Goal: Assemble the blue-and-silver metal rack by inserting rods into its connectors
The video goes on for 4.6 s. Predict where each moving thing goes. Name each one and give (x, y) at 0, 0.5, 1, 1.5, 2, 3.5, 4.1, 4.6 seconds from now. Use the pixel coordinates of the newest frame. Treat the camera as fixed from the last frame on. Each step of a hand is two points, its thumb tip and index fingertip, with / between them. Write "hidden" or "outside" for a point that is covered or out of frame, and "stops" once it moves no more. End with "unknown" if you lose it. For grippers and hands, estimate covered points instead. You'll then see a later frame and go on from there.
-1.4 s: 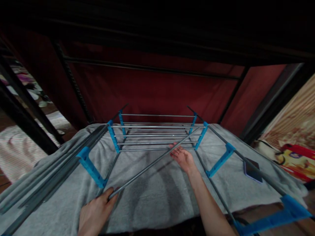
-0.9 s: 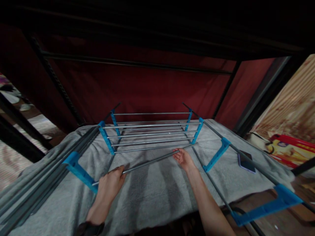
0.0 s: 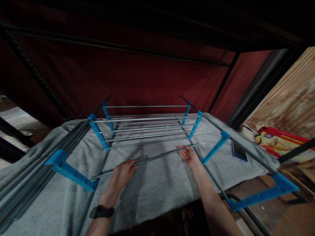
silver metal rod: (149, 160) (152, 160) (155, 162) (156, 165) (156, 166) stops
left hand: (136, 166)/(137, 166) (144, 165)/(145, 165) (146, 168)/(146, 167) (146, 172)/(146, 172) (145, 173)/(146, 173) (158, 170)/(159, 167) stops
right hand: (183, 147)/(184, 147) (185, 146)/(186, 146) (192, 147)/(192, 146) (191, 152)/(191, 147) (190, 152)/(190, 148) (191, 155)/(193, 154) (194, 163)/(195, 162) unknown

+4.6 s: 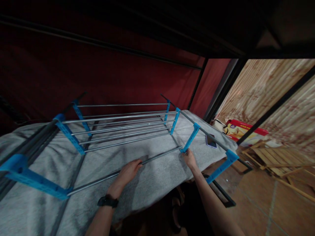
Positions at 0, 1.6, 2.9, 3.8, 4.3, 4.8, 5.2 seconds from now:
silver metal rod: (142, 163) (144, 163) (143, 165) (142, 165) (141, 166) (138, 166) (137, 168)

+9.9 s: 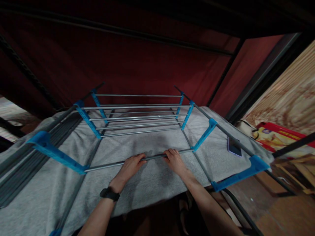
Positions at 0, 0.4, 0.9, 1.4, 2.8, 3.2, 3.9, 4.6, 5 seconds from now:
left hand: (145, 162)/(146, 160) (145, 162)/(146, 159) (143, 163)/(146, 161) (144, 163)/(146, 162) (140, 165)/(145, 159) (124, 159)/(128, 155) (83, 171)/(81, 166) (84, 171)/(82, 165) (88, 164)/(84, 163)
right hand: (164, 158)/(164, 156) (162, 158)/(162, 157) (159, 160)/(158, 158) (151, 162)/(148, 160) (148, 161)/(144, 160) (145, 163)/(142, 162) (137, 165)/(136, 164) (135, 165)/(135, 167) (134, 165)/(134, 166)

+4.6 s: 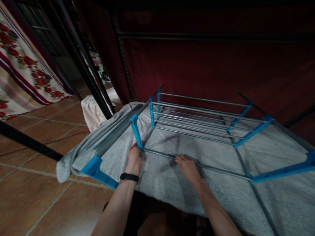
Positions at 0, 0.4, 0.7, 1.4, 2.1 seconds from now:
left hand: (142, 147)/(142, 143) (146, 143)/(144, 142) (146, 140)/(144, 141) stops

